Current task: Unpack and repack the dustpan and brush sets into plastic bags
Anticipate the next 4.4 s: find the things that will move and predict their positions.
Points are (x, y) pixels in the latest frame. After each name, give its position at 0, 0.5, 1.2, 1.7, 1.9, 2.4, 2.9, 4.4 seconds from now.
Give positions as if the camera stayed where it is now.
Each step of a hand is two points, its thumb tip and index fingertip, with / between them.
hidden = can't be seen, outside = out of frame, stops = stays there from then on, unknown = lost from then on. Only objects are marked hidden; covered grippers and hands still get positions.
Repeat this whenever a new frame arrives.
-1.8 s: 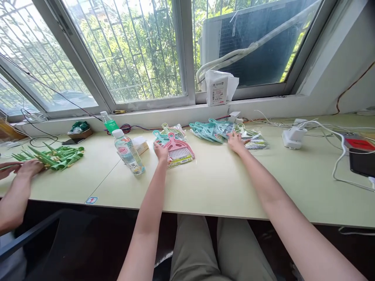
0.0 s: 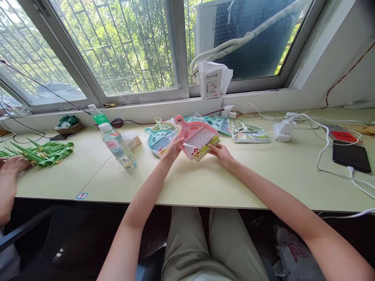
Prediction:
pink dustpan: (197, 137) (203, 148) (202, 141) (205, 156) (207, 156) (211, 161) (198, 155) (210, 169)
pink hand brush: (197, 137) (203, 148) (201, 144) (205, 156) (207, 156) (211, 158) (244, 154) (208, 168)
colorful label card: (206, 148) (214, 153) (230, 152) (276, 161) stops
clear plastic bag: (196, 139) (171, 135) (163, 141) stops
left hand: (185, 138)/(186, 131) (165, 134)/(170, 133) (191, 138)/(193, 137) (199, 141)/(203, 141) (202, 143)/(205, 141) (204, 143)/(208, 142) (187, 146)/(186, 148) (207, 154)/(208, 156)
right hand: (207, 144)/(208, 145) (212, 143)/(216, 142) (224, 146)/(225, 140) (206, 146)/(208, 147) (206, 145)/(207, 146) (213, 144)/(216, 153) (234, 142)/(239, 147) (210, 153)/(205, 151)

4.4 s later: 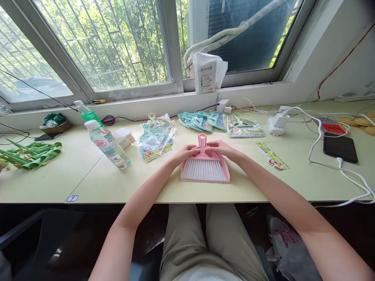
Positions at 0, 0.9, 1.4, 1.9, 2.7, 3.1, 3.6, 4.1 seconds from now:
pink dustpan: (205, 165) (200, 150) (194, 143) (195, 145) (196, 132) (200, 134) (198, 140) (196, 142)
pink hand brush: (204, 164) (199, 150) (194, 144) (195, 147) (195, 132) (200, 134) (198, 140) (196, 142)
colorful label card: (272, 156) (272, 156) (262, 157) (210, 145) (200, 142) (204, 143) (202, 147) (200, 148)
clear plastic bag: (155, 139) (155, 139) (155, 139) (155, 139) (155, 139) (155, 139) (156, 138) (164, 129)
left hand: (202, 150)/(203, 152) (192, 146)/(193, 145) (188, 145)/(188, 142) (192, 142)/(193, 140) (194, 144)/(189, 129) (194, 141)/(194, 134) (164, 140)/(166, 139) (172, 132)/(172, 129)
right hand: (205, 149)/(200, 147) (251, 140)/(250, 136) (252, 151)/(254, 143) (209, 140)/(213, 139) (214, 135)/(213, 139) (203, 144)/(205, 142) (203, 148)/(203, 144) (203, 148)/(202, 144)

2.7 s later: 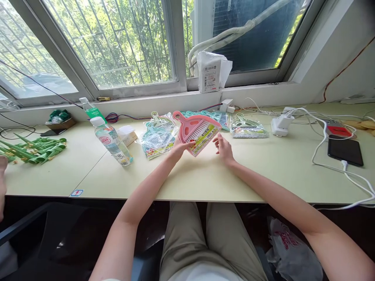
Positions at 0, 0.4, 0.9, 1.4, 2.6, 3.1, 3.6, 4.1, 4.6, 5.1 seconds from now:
pink dustpan: (198, 131) (202, 133) (200, 139) (198, 141) (206, 128) (205, 130) (207, 131) (206, 130) (200, 130) (199, 135)
pink hand brush: (197, 131) (202, 133) (200, 139) (198, 141) (206, 128) (205, 130) (206, 131) (205, 130) (199, 130) (199, 134)
colorful label card: (204, 140) (208, 140) (207, 144) (205, 145) (213, 137) (211, 138) (212, 138) (211, 140) (203, 137) (201, 140)
clear plastic bag: (158, 136) (158, 136) (159, 137) (167, 127) (207, 130) (206, 132) (208, 133) (207, 133) (201, 133) (201, 138)
left hand: (197, 142)/(192, 128) (197, 139)/(196, 133) (166, 138)/(168, 137) (174, 131)/(175, 128) (201, 139)/(202, 135) (204, 143)/(199, 136) (205, 145)/(200, 136) (204, 143)/(196, 132) (195, 140)/(191, 130) (190, 142)/(193, 140)
right hand: (216, 134)/(215, 139) (205, 143)/(207, 141) (205, 147)/(205, 143) (205, 147)/(204, 143) (209, 140)/(212, 136) (207, 143)/(210, 138) (208, 141)/(210, 140) (206, 142)/(210, 140) (208, 141)/(206, 142) (217, 136)/(216, 137)

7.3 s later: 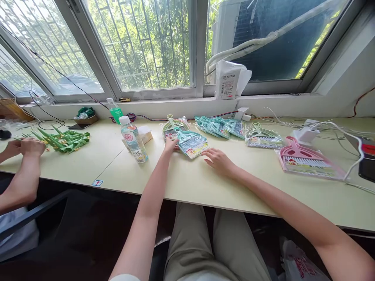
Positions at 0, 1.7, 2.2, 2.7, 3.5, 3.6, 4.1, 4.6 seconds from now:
teal dustpan: (190, 143) (212, 142) (213, 140) (217, 158) (201, 151) (198, 152) (195, 151) (202, 149)
teal hand brush: (190, 143) (213, 144) (213, 142) (217, 159) (248, 148) (247, 157) (237, 159) (222, 154)
colorful label card: (197, 150) (254, 153) stops
clear plastic bag: (192, 145) (187, 127) (172, 131) stops
left hand: (182, 138)/(174, 136) (173, 132)/(177, 134) (194, 133)/(194, 132) (213, 141)/(214, 146) (194, 140)/(193, 144) (189, 141)/(188, 144) (185, 143)/(186, 142) (198, 136)/(199, 139)
right hand: (206, 159)/(201, 157) (219, 146)/(220, 145) (220, 146)/(221, 146) (221, 145)/(219, 145) (242, 135)/(237, 142) (237, 142)/(238, 148) (236, 149)/(237, 148) (228, 139)/(228, 139)

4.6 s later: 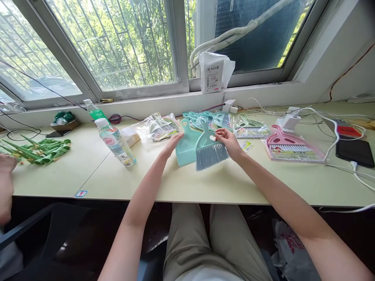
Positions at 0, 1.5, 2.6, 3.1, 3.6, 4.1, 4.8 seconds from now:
teal dustpan: (190, 146) (191, 143) (200, 142) (200, 136) (203, 138) (199, 142) (199, 145)
teal hand brush: (209, 150) (191, 145) (200, 142) (200, 136) (203, 138) (199, 142) (200, 144)
colorful label card: (246, 145) (237, 153) (202, 150) (206, 144) (209, 143) (206, 146) (206, 147)
clear plastic bag: (155, 130) (155, 130) (155, 130) (155, 130) (156, 132) (159, 139) (165, 133)
left hand: (185, 134)/(187, 136) (185, 144)/(184, 142) (197, 145)/(191, 132) (199, 142)/(186, 131) (174, 135)/(171, 125) (175, 143)/(172, 138) (171, 137)/(175, 129)
right hand: (214, 134)/(215, 134) (238, 151)/(236, 145) (209, 139)/(212, 141) (204, 144)/(205, 143) (207, 143)/(211, 143) (205, 146)/(207, 145) (205, 147)/(207, 146)

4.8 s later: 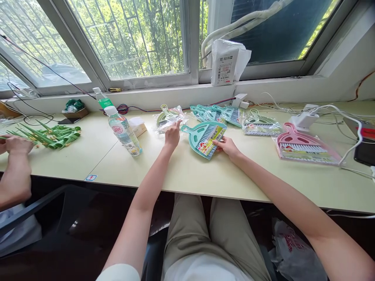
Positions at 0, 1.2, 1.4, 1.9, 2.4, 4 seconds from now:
teal dustpan: (206, 138) (218, 124) (222, 122) (218, 124) (204, 126) (213, 130)
teal hand brush: (206, 138) (218, 124) (221, 122) (217, 124) (204, 126) (213, 130)
colorful label card: (212, 141) (223, 135) (224, 132) (222, 134) (205, 132) (214, 136)
clear plastic bag: (172, 124) (218, 120) (223, 123) (220, 126) (206, 130) (215, 134)
left hand: (177, 129)/(182, 121) (211, 137)/(212, 134) (215, 138)/(217, 137) (215, 139)/(215, 136) (193, 131)/(195, 129) (205, 135)/(204, 128)
right hand: (211, 141)/(213, 140) (219, 133)/(223, 134) (222, 131)/(226, 132) (219, 131)/(224, 131) (224, 135)/(222, 128) unknown

